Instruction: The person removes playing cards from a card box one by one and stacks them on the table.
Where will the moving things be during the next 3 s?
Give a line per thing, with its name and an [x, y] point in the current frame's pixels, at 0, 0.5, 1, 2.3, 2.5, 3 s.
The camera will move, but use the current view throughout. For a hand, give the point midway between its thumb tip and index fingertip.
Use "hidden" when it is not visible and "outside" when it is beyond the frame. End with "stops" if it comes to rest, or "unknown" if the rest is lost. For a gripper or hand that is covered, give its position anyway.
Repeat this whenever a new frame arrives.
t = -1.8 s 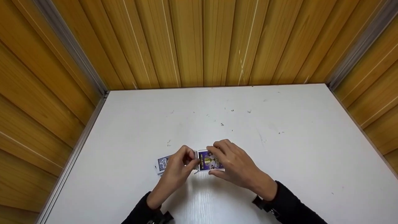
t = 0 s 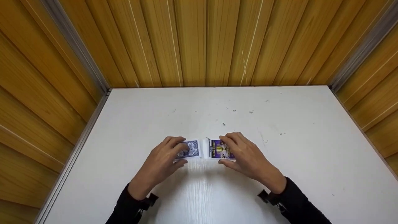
purple card box: [220, 149] [233, 139] stops
blue-backed playing card: [189, 149] [177, 146] [175, 152] [176, 159] stops
left hand: [191, 158] [177, 155] [175, 160] [175, 167] [175, 167] [180, 151]
right hand: [223, 152] [236, 142] [241, 140] [238, 141] stops

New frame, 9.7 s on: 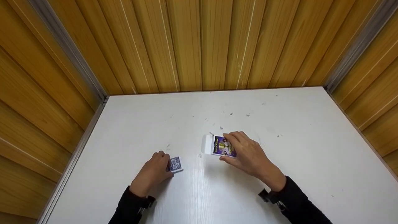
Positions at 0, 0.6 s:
left hand: [174, 174] [186, 157]

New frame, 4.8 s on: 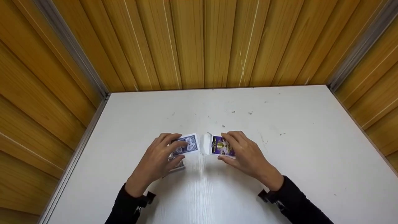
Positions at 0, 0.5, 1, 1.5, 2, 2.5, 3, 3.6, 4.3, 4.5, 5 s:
purple card box: [221, 146] [224, 143] [223, 143] [224, 143] [224, 143] [224, 143] [224, 144] [223, 146] [218, 153] [216, 156] [213, 159]
blue-backed playing card: [187, 144] [176, 147] [177, 158] [178, 162] [178, 161] [178, 162] [178, 161] [170, 163] stops
left hand: [189, 153] [176, 156] [174, 167] [175, 170] [174, 169] [173, 167] [172, 169] [174, 162] [198, 156] [203, 160] [203, 160]
right hand: [223, 149] [226, 146] [226, 146] [226, 146] [226, 147] [225, 147] [225, 148] [224, 149] [219, 156] [218, 158] [214, 161]

